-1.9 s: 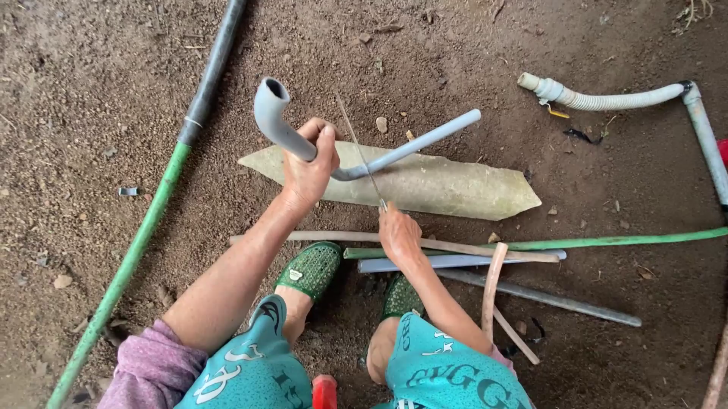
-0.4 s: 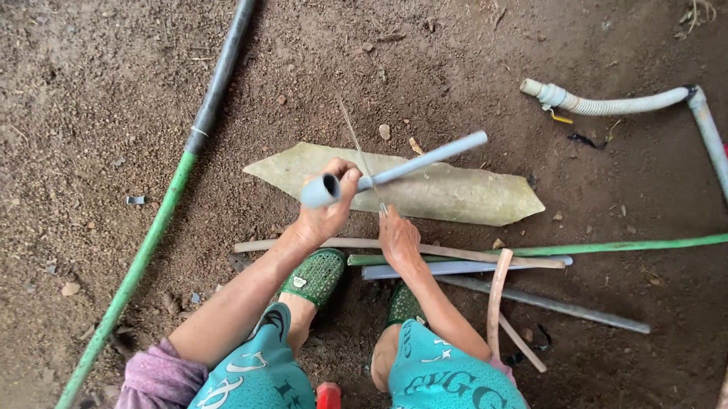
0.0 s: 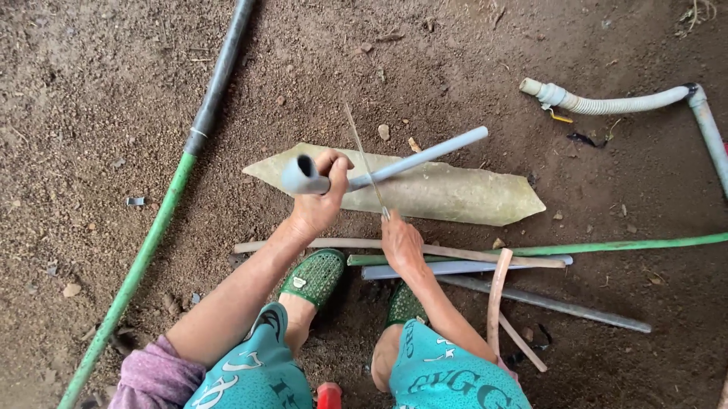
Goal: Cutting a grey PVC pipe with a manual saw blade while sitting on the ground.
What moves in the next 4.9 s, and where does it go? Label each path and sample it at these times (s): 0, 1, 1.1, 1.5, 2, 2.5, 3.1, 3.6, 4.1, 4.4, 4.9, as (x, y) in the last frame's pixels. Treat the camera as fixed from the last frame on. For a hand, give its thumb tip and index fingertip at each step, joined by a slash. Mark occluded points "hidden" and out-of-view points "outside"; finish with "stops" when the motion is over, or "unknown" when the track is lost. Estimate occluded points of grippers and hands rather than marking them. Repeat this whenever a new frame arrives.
left hand: (341, 160)/(353, 166) (334, 147)/(346, 157) (336, 147)/(348, 156) (334, 148)/(347, 156) (334, 147)/(347, 156) (333, 147)/(345, 157) (335, 145)/(346, 153) (331, 140)/(343, 152) stops
right hand: (386, 213)/(385, 222) (393, 228)/(392, 239) (386, 215)/(387, 230) (389, 222)/(388, 233) (385, 215)/(385, 226) (385, 214)/(387, 226) (389, 227)/(391, 236) (395, 232)/(396, 240) stops

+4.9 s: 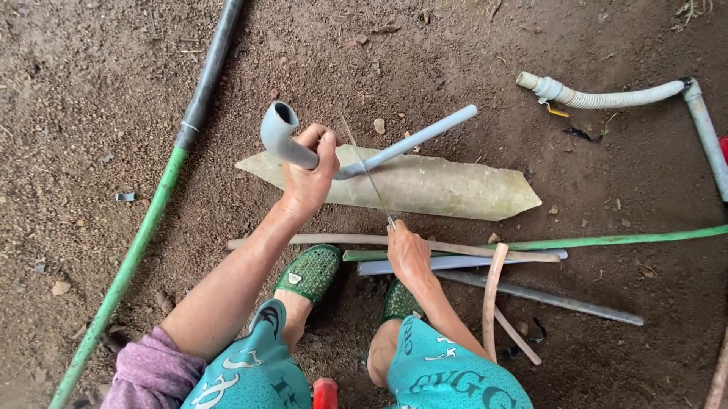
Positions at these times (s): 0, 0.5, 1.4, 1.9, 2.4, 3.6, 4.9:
right hand: (392, 225)/(394, 235) (384, 216)/(384, 221) (382, 213)/(385, 222) (382, 213)/(384, 221) (385, 216)/(386, 224) (386, 221)/(385, 228) (388, 224)/(389, 231)

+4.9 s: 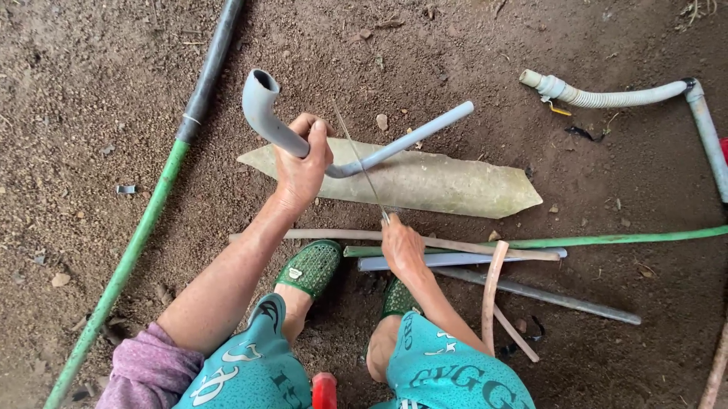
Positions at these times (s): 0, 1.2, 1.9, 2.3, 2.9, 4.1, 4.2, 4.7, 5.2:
left hand: (319, 123)/(332, 135) (318, 121)/(331, 133) (319, 121)/(332, 134) (320, 121)/(333, 134) (321, 124)/(334, 136) (329, 147)/(341, 154) stops
right hand: (386, 221)/(387, 229) (392, 228)/(391, 235) (383, 221)/(386, 225) (385, 220)/(387, 224) (393, 229)/(393, 237) (385, 221)/(385, 225) (384, 215)/(382, 221) (380, 210)/(382, 212) (379, 210)/(380, 219)

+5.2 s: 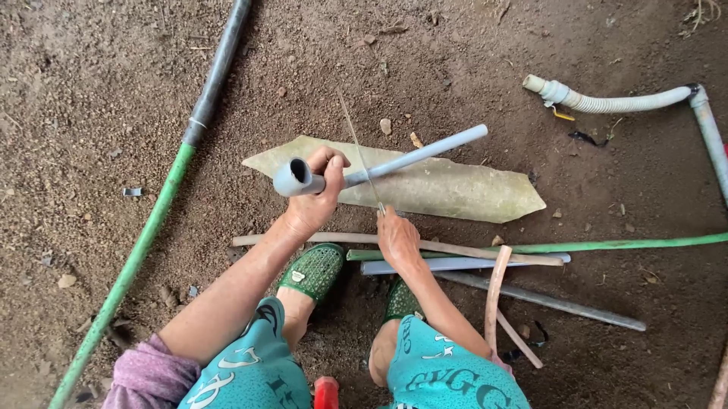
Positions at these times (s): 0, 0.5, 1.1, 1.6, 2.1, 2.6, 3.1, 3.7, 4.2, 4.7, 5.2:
thin metal saw blade: (361, 155) (359, 146) (363, 162) (360, 158) (360, 153) (356, 145) (359, 147) (359, 155) (360, 157) (358, 145) (368, 178)
left hand: (333, 157)/(347, 162) (341, 162)/(352, 167) (337, 164)/(346, 166) (333, 160)/(346, 166) (343, 167)/(354, 171) (349, 168)/(357, 176) (338, 167)/(350, 175) (343, 177)/(352, 184) (341, 178)/(351, 186) (343, 173)/(351, 182) (339, 172)/(350, 180)
right hand: (381, 214)/(382, 222) (381, 209)/(381, 215) (386, 225)/(387, 230) (383, 217)/(382, 221) (380, 215)/(380, 216) (378, 206)/(377, 208) (378, 205)/(378, 214) (377, 214)/(379, 223) (379, 215)/(377, 223) (378, 209)/(377, 214) (389, 239)/(387, 248)

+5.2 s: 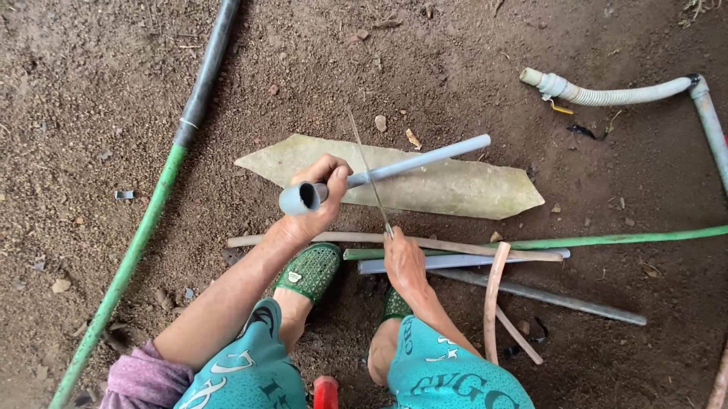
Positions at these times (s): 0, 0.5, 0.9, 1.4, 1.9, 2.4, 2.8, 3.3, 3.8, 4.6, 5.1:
bent grey PVC pipe: (353, 181) (355, 182) (355, 181) (352, 176) (357, 192) (359, 193) (355, 200) (350, 197) (344, 192) (341, 181) (341, 183)
thin metal saw blade: (369, 173) (368, 173) (366, 163) (361, 149) (358, 157) (356, 154) (352, 153) (347, 151) (363, 181) (367, 182) (360, 173)
left hand: (339, 167)/(350, 176) (342, 171)/(351, 180) (344, 172)/(353, 179) (353, 193)/(361, 198) (340, 194)/(352, 196) (339, 192)/(353, 198) (337, 196)/(350, 200) (330, 184)/(342, 189) (326, 174)/(339, 178) (325, 148)/(339, 155) (321, 143)/(334, 149)
right hand: (391, 234)/(388, 242) (388, 235)/(388, 244) (385, 225)/(386, 229) (379, 208)/(380, 215) (380, 216)/(383, 220) (379, 211)/(378, 217) (373, 214)/(374, 222) (373, 213)/(374, 221) (389, 244)/(389, 251) (395, 241)/(397, 250) (384, 230)/(383, 234)

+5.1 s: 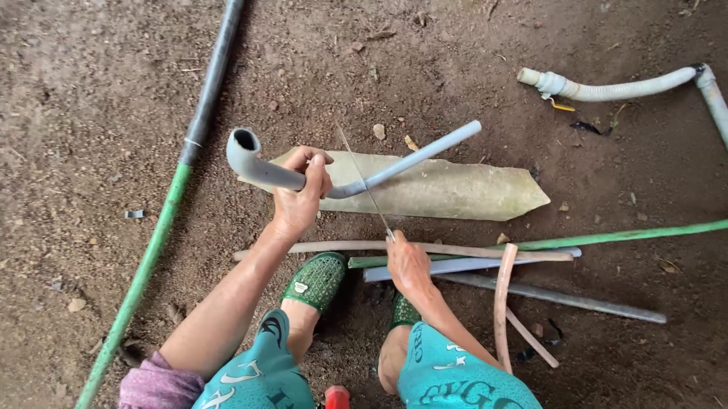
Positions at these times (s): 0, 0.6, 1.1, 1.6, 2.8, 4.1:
bent grey PVC pipe: (338, 193) (347, 202) (354, 200) (360, 212) (355, 197) (356, 190)
thin metal saw blade: (365, 183) (362, 166) (355, 162) (355, 167) (358, 162) (364, 170)
left hand: (316, 156)/(330, 161) (330, 170)/(342, 175) (306, 217)/(294, 183) (343, 200)/(326, 169) (347, 175)/(352, 175) (313, 141)/(332, 146)
right hand: (392, 238)/(392, 242) (389, 224)/(389, 232) (382, 221)/(383, 226) (379, 225)/(382, 232) (384, 222)/(386, 228) (389, 226)/(391, 234)

